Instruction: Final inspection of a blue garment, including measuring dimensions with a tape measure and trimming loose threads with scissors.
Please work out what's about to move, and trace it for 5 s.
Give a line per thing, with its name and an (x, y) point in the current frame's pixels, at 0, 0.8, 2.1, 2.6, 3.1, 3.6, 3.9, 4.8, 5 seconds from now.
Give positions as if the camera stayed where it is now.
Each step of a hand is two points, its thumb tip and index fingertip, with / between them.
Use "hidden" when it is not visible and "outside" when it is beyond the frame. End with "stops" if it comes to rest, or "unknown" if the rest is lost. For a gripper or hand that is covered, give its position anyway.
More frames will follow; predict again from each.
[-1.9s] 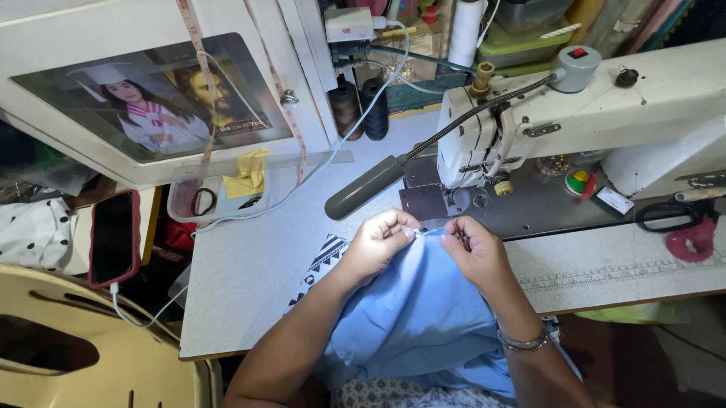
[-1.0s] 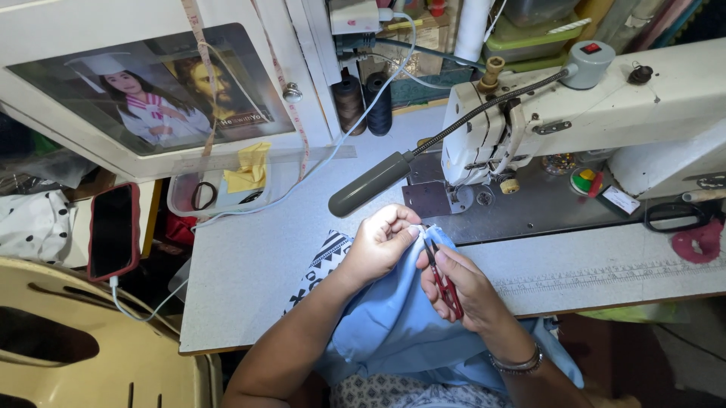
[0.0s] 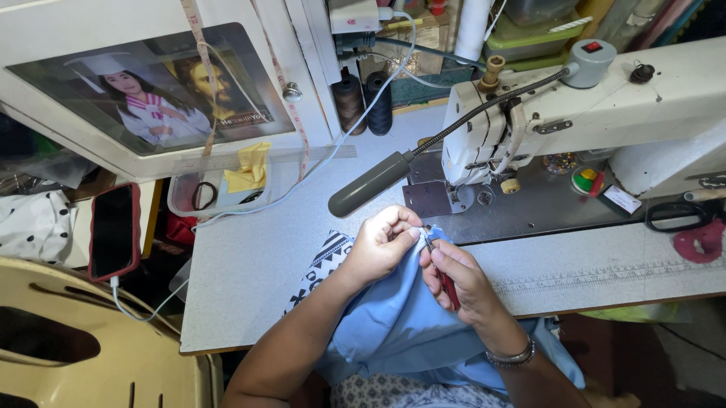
light blue garment: (408, 314) (419, 312) (420, 311) (419, 309) (416, 308) (412, 312) (413, 339) outside outside
red thread snips: (445, 280) (461, 244) (469, 237) (467, 236) (458, 239) (517, 224) (545, 237) stops
left hand: (415, 229)/(419, 222) (418, 234)/(425, 231) (419, 243)/(416, 235) (420, 242)/(419, 231) (409, 228)/(416, 224) (386, 211)/(395, 205) (366, 241)/(377, 239) (349, 364)/(354, 352) (336, 361)/(344, 349)
right hand: (434, 249)/(421, 261) (439, 248)/(449, 225) (450, 237)/(451, 234) (442, 236)/(446, 233) (438, 237)/(441, 232) (514, 237)/(525, 214) (446, 307)/(446, 294) (418, 383)/(407, 356) (362, 351)/(349, 327)

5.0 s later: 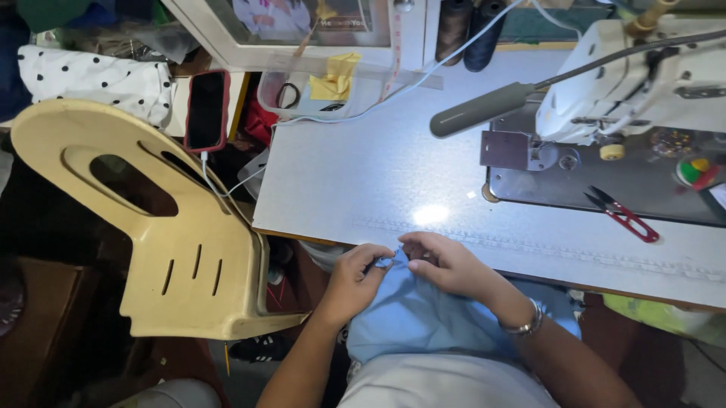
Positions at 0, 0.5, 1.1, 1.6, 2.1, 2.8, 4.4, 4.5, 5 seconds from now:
light blue garment: (425, 317) (409, 302) (403, 304) (390, 305) (381, 297) (383, 297) outside outside (397, 322)
left hand: (384, 264)/(394, 256) (370, 252)/(375, 245) (360, 247)/(361, 243) (347, 231)/(351, 229) (345, 223)/(350, 220) (344, 223)/(351, 221) unknown
right hand: (408, 263)/(400, 240) (393, 242)/(396, 247) (387, 238)/(388, 242) (380, 234)/(372, 233) (380, 243)/(369, 234) (378, 242)/(370, 235) outside outside (525, 356)/(508, 335)

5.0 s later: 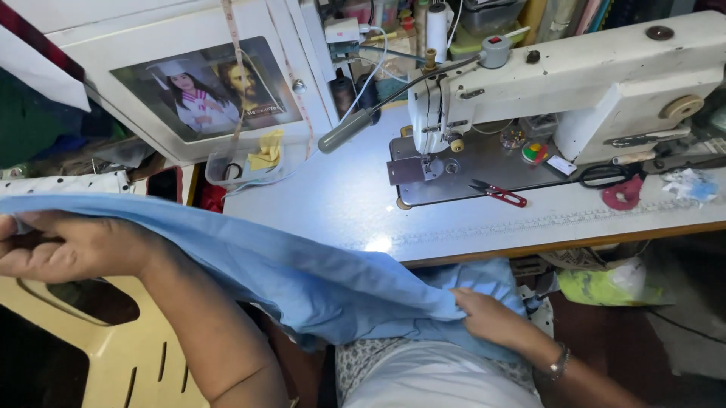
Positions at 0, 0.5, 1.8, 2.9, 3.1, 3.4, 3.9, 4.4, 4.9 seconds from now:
light blue garment: (329, 289) (402, 286) (401, 235) (401, 230) (401, 229) (400, 226) (400, 227) (401, 220) (401, 226)
left hand: (25, 217)/(20, 215) (355, 189)/(358, 192) (415, 175)/(416, 172) (414, 167)/(409, 163) (415, 166)/(409, 162) (416, 162)/(409, 158) (413, 163)/(409, 159) (422, 151)/(415, 148) (422, 160)/(418, 156)
right hand: (467, 326)/(451, 313) (482, 344)/(472, 322) (441, 182)/(436, 176) (438, 181)/(437, 169) (436, 182)/(435, 171) (436, 183)/(435, 171) (436, 183)/(437, 172) stops

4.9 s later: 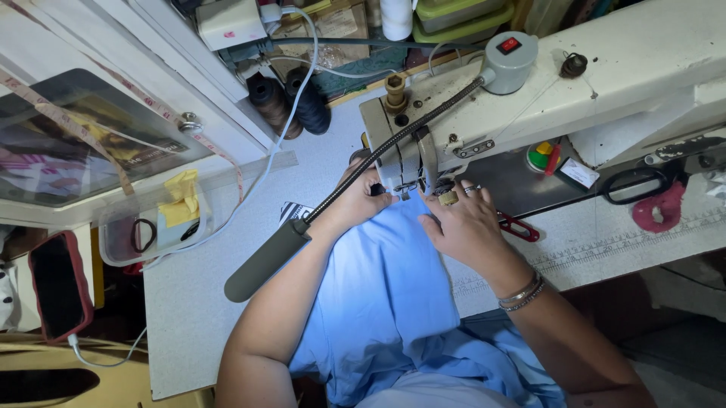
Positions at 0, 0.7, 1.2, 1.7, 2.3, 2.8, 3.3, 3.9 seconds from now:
left hand: (403, 197)/(397, 188) (395, 190)/(400, 185) (393, 197)/(397, 191) (394, 208)/(391, 208) (390, 203)/(385, 198) (389, 195)/(383, 187) stops

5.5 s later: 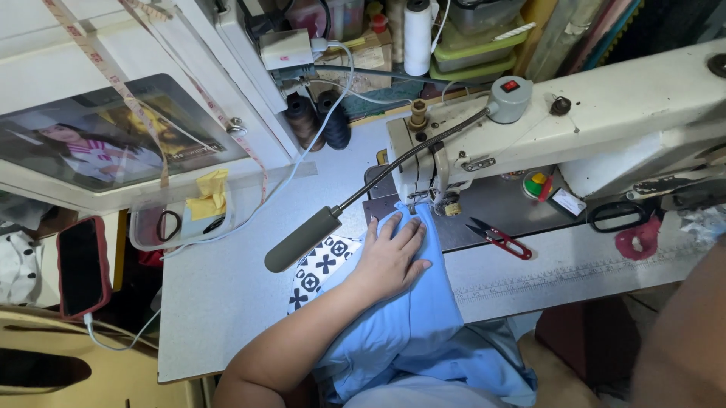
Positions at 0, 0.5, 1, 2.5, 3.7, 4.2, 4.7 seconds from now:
light blue garment: (403, 315) (405, 313) (401, 316) (374, 322) (390, 326) stops
left hand: (429, 262)/(424, 229) (429, 261)/(424, 228) (422, 257)/(418, 232) (262, 274)/(266, 252) (433, 289)/(436, 243) (430, 288)/(438, 247) (433, 289)/(427, 251)

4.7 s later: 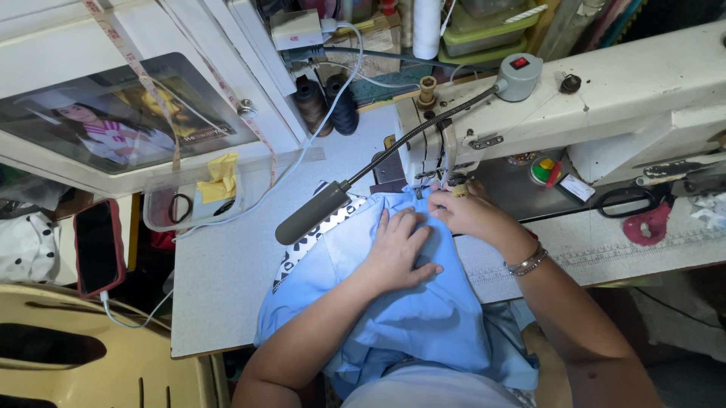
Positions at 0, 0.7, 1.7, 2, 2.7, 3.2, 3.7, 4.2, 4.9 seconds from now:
left hand: (438, 269)/(432, 231) (439, 273)/(438, 223) (439, 270)/(440, 220) (439, 270)/(440, 220) (438, 273)/(442, 223) (437, 269)/(440, 220) (435, 261)/(438, 213) (394, 269)/(391, 237) (345, 318)/(316, 294)
right hand: (431, 209)/(432, 212) (541, 227)/(540, 206) (624, 196)/(651, 168) (626, 196)/(652, 167) (637, 190)/(643, 177) (632, 195)/(655, 167) (633, 195)/(656, 169) outside (484, 337)/(488, 334)

